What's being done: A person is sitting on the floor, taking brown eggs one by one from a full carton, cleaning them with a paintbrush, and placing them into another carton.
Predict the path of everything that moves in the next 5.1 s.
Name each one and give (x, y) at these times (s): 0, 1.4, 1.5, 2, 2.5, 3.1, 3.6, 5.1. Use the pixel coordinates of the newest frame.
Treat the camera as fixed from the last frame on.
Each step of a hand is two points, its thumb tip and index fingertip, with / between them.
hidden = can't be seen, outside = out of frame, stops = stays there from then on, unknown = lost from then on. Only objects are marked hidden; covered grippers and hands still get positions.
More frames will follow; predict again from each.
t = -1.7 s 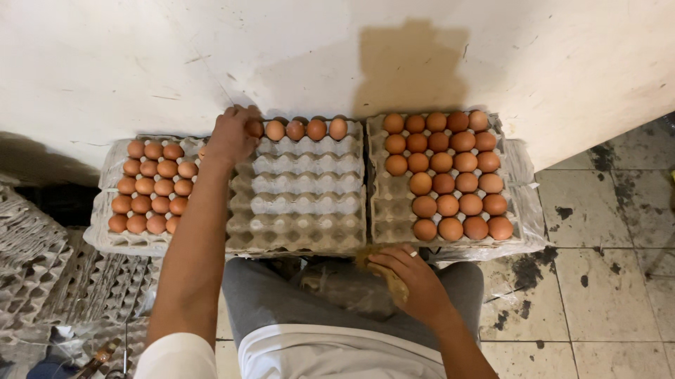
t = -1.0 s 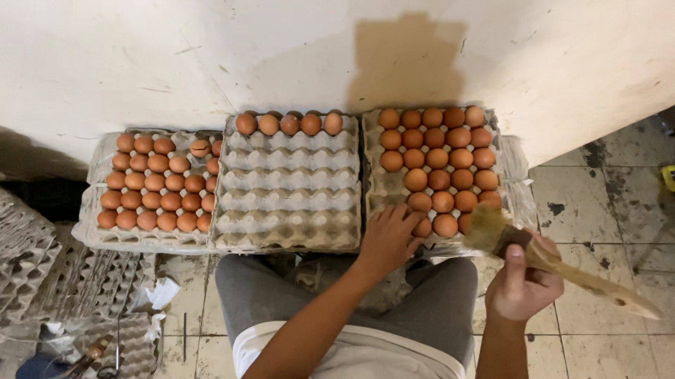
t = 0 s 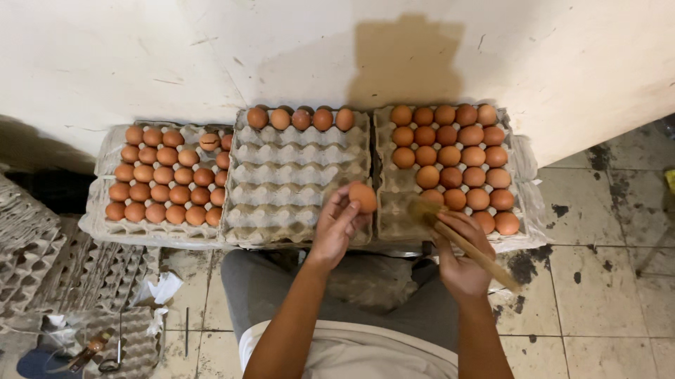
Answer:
wooden-handled paintbrush: (462, 243) (444, 255) (444, 253) (437, 251) (422, 260) (428, 262) (466, 258) (446, 254)
brown egg: (362, 198) (383, 211) (379, 211) (380, 217) (377, 213) (380, 212) (392, 221) (387, 213)
left hand: (355, 201)/(356, 184) (380, 220)/(382, 189) (374, 212)/(384, 193) (371, 216)/(387, 208) (364, 210)/(380, 200) (364, 210)/(383, 201) (393, 236)/(392, 196) (384, 226)/(385, 200)
right hand: (434, 224)/(439, 215) (408, 248)/(418, 224) (409, 240)/(417, 221) (415, 239)/(415, 223) (403, 246)/(399, 233) (406, 246)/(402, 231) (428, 248)/(429, 232) (422, 237)/(419, 224)

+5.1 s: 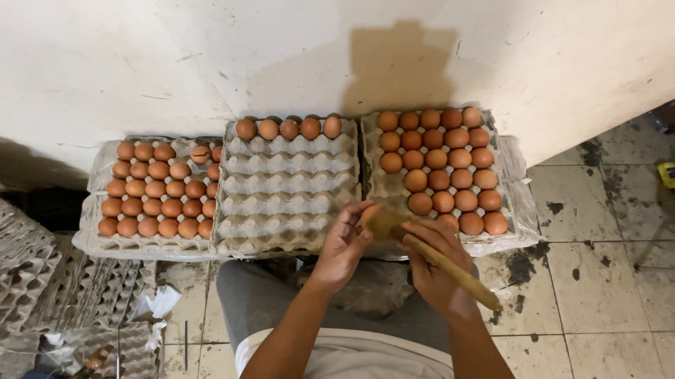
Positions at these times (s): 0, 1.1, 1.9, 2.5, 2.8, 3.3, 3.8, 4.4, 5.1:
wooden-handled paintbrush: (430, 256) (428, 245) (406, 252) (440, 246) (427, 256) (426, 255) (455, 251) (459, 259) (454, 246)
brown egg: (372, 218) (375, 220) (374, 211) (383, 212) (382, 214) (386, 219) (388, 228) (387, 220) (382, 223)
left hand: (370, 230)/(371, 205) (380, 236)/(373, 202) (362, 208)/(385, 194) (382, 221)/(385, 193) (381, 224)/(380, 191) (386, 232)/(384, 203) (388, 239)/(387, 201) (383, 229)/(385, 206) (374, 231)/(377, 211)
right hand: (406, 240)/(403, 227) (410, 238)/(404, 230) (395, 235)/(396, 221) (413, 232)/(411, 221) (402, 249)/(406, 222) (407, 248)/(403, 230) (425, 229)/(423, 220) (426, 245)/(426, 228) (418, 238)/(421, 220)

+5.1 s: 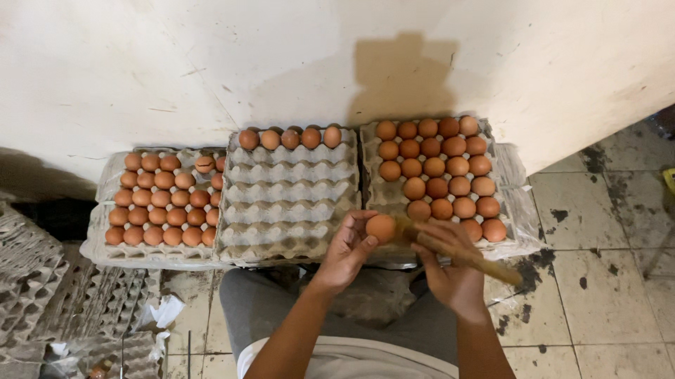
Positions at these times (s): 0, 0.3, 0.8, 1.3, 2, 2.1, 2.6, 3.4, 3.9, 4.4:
wooden-handled paintbrush: (451, 251) (452, 270) (406, 270) (376, 277) (412, 263) (412, 264) (414, 257) (441, 244) (443, 240) (431, 240)
brown egg: (381, 228) (381, 222) (334, 177) (332, 153) stops
brown egg: (389, 171) (389, 171) (389, 171) (389, 171) (391, 167) (391, 167) (370, 165) (372, 210) (372, 216) (376, 220)
left hand: (373, 236)/(376, 217) (372, 230)/(381, 208) (340, 190)/(330, 166) (335, 159)/(332, 142) (390, 183)/(401, 158) (388, 173)/(399, 157) (361, 168)/(362, 152) (367, 213)/(370, 193) (371, 228)/(370, 200) (379, 234)/(364, 189)
right hand: (416, 243)/(419, 225) (413, 253)/(416, 237) (397, 266)/(388, 254) (380, 283)/(362, 256) (403, 254)/(396, 237) (405, 260)/(397, 238) (405, 251)/(398, 235) (414, 227)/(418, 214) (411, 226)/(414, 214) (407, 230)/(405, 225)

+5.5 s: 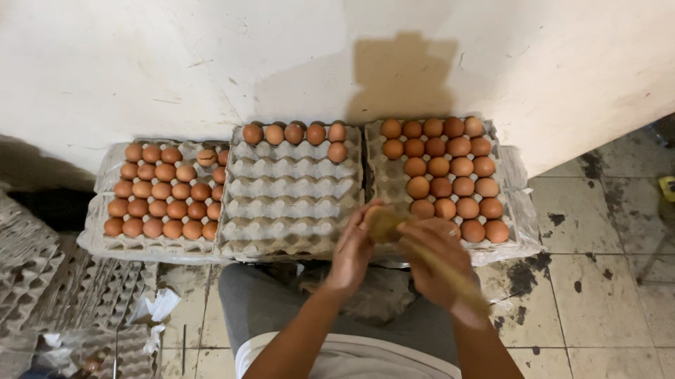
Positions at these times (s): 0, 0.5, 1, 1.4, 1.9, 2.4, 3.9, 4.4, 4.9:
wooden-handled paintbrush: (426, 258) (416, 246) (412, 252) (420, 245) (419, 259) (430, 259) (442, 247) (432, 258) (422, 246)
brown egg: (377, 218) (372, 227) (373, 217) (375, 223) (376, 221) (378, 224) (373, 216) (379, 217) (340, 187)
left hand: (368, 224)/(381, 201) (359, 219)/(380, 208) (364, 221)/(382, 203) (363, 224)/(381, 211) (364, 219)/(389, 213) (369, 224)/(384, 212) (368, 228)/(370, 200) (368, 222)/(374, 206) (342, 198)/(324, 176)
right hand: (404, 250)/(398, 239) (396, 239)/(394, 229) (389, 243)/(386, 233) (399, 231)/(400, 221) (399, 247)/(394, 242) (405, 240)/(403, 235) (419, 233)/(413, 223) (403, 247)/(398, 242) (408, 234)/(398, 226)

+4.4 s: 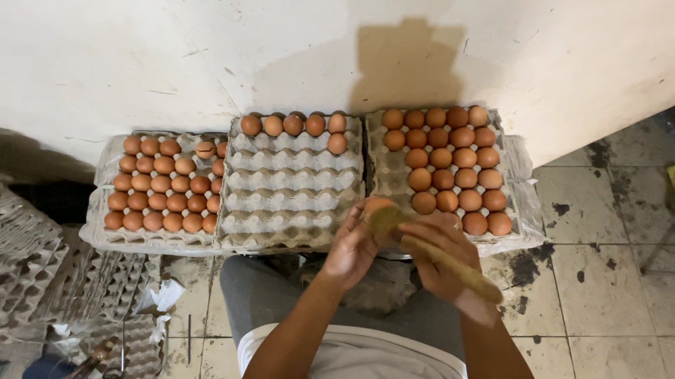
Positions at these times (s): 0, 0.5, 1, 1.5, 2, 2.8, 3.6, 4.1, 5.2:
wooden-handled paintbrush: (432, 252) (422, 238) (406, 241) (402, 243) (397, 244) (453, 238) (422, 253) (435, 243) (411, 253)
brown egg: (379, 210) (338, 179) (313, 141) stops
brown egg: (393, 139) (393, 139) (393, 139) (393, 139) (396, 135) (373, 203) (365, 216) (376, 228) (365, 223)
left hand: (368, 215)/(374, 198) (342, 190)/(323, 168) (317, 151)/(313, 128) (394, 159)/(392, 130) (389, 144)/(393, 123) (366, 206)/(372, 190) (357, 217)/(370, 200) (364, 223)/(380, 214) (373, 237)/(370, 198)
right hand: (403, 240)/(398, 236) (408, 227)/(399, 219) (402, 237)/(391, 226) (401, 240)/(390, 226) (397, 247)/(388, 224) (413, 220)/(421, 210) (403, 241)/(395, 225) (411, 230)/(406, 213) (405, 244)/(392, 237)

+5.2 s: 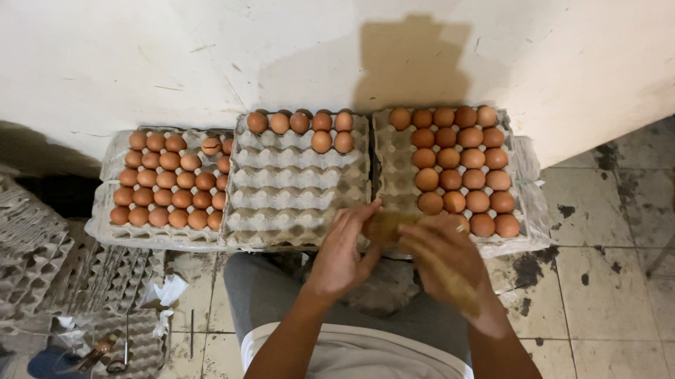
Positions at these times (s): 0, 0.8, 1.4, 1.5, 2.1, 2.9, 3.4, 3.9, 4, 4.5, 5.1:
wooden-handled paintbrush: (420, 256) (419, 245) (442, 275) (442, 264) (443, 255) (447, 268) (442, 269) (421, 270) (418, 260) (417, 265) (424, 258)
left hand: (382, 239)/(380, 200) (379, 244)/(370, 200) (379, 245)/(384, 214) (373, 240)/(381, 210) (370, 235)/(385, 206) (377, 227)/(384, 209) (378, 228)/(381, 207) (365, 214)/(392, 205) (365, 216)/(391, 207) (368, 218)/(391, 204) (370, 221)/(392, 207)
right hand: (413, 247)/(400, 240) (413, 240)/(406, 228) (408, 271)/(400, 251) (417, 255)/(405, 250) (415, 247)/(412, 229) (420, 257)/(416, 242) (417, 259)/(409, 248) (409, 262)/(397, 245) (404, 256)/(398, 242) (409, 259)/(399, 238) (409, 246)/(404, 230)

